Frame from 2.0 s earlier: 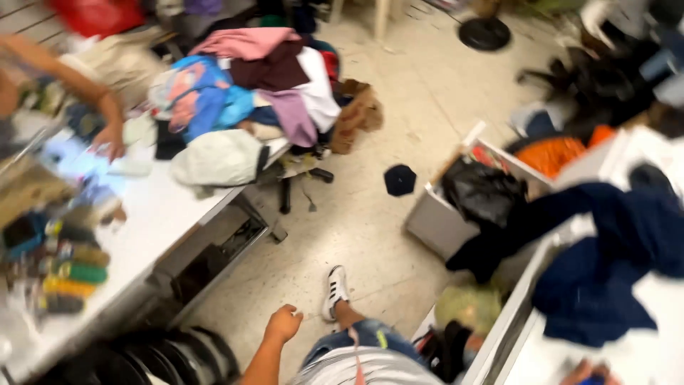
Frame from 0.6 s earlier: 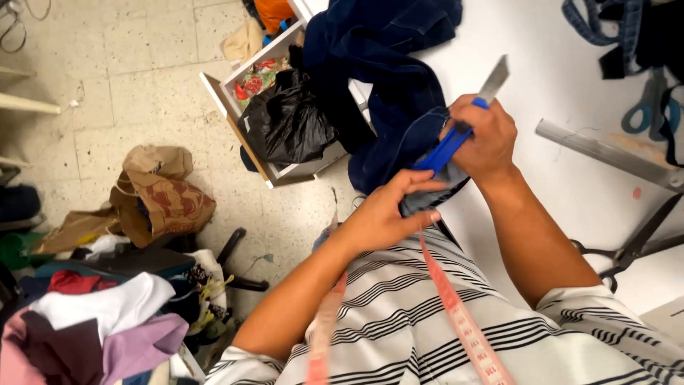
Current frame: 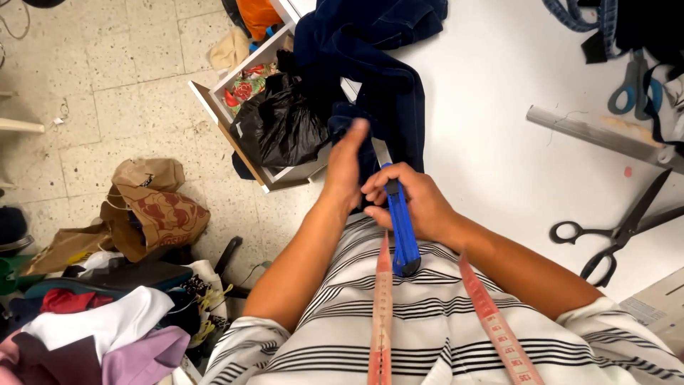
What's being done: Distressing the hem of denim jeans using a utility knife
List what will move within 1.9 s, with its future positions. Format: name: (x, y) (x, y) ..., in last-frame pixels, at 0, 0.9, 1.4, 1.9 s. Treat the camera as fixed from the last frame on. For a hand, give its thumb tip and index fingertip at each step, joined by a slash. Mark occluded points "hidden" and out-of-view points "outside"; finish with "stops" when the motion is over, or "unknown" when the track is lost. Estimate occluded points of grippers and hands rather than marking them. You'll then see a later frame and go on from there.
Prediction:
dark blue denim jeans: (369, 70) (350, 95) (350, 82) (350, 83)
blue utility knife: (398, 212) (375, 92) (375, 112) (375, 130)
left hand: (358, 126)/(371, 133) (314, 183)/(313, 156) (318, 181)/(314, 158) (316, 173)/(310, 157)
right hand: (368, 204)/(377, 182) (375, 106)/(361, 84) (358, 156)/(346, 139) (370, 145)/(362, 117)

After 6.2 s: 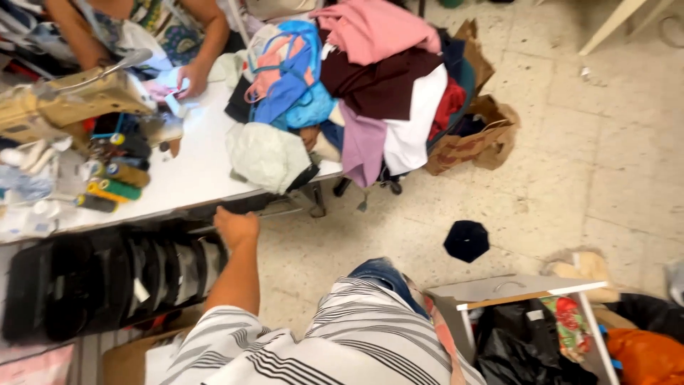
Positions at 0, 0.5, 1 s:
left hand: (251, 215)/(221, 209) (302, 206)/(278, 179) (276, 232)/(254, 227)

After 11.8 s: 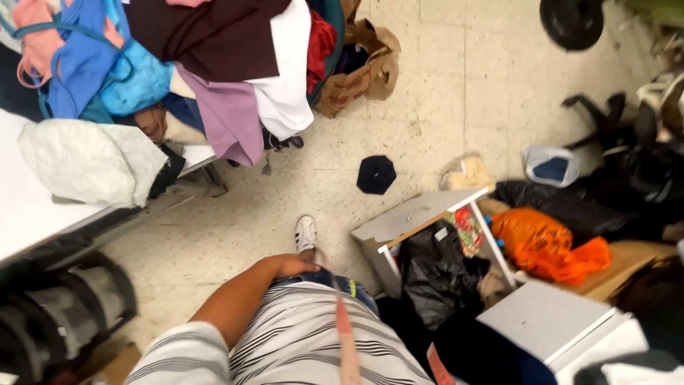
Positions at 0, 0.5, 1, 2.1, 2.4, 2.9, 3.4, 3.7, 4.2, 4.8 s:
dark blue denim jeans: (492, 355) outside outside outside outside outside outside outside outside outside
left hand: (318, 267)/(316, 253) (301, 231)/(293, 221) outside outside outside outside outside outside outside outside

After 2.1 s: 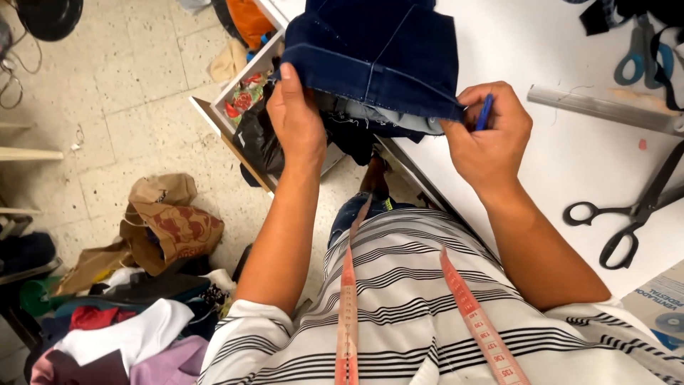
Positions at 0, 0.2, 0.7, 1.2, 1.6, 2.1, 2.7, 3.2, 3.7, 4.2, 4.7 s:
dark blue denim jeans: (374, 59) (377, 65) (323, 93) (325, 98) (343, 84) (370, 96) (380, 101) (390, 93) (381, 86) (379, 72) (363, 75)
blue utility knife: (484, 112) (468, 130) (443, 137) (452, 99) (462, 58) (571, 32) outside outside (511, 55) hidden hidden
left hand: (283, 69)/(301, 98) (323, 93)/(333, 77) (328, 117)/(330, 137) (387, 156)/(376, 115) (399, 172)/(392, 152) (324, 148)/(321, 143) (324, 142)/(307, 132) (335, 153)/(349, 126) (406, 159)/(389, 161) (416, 145)/(403, 143) (413, 149)/(380, 161)
right hand: (442, 107)/(462, 105) (429, 136)/(447, 123) (430, 143)/(422, 107) unknown

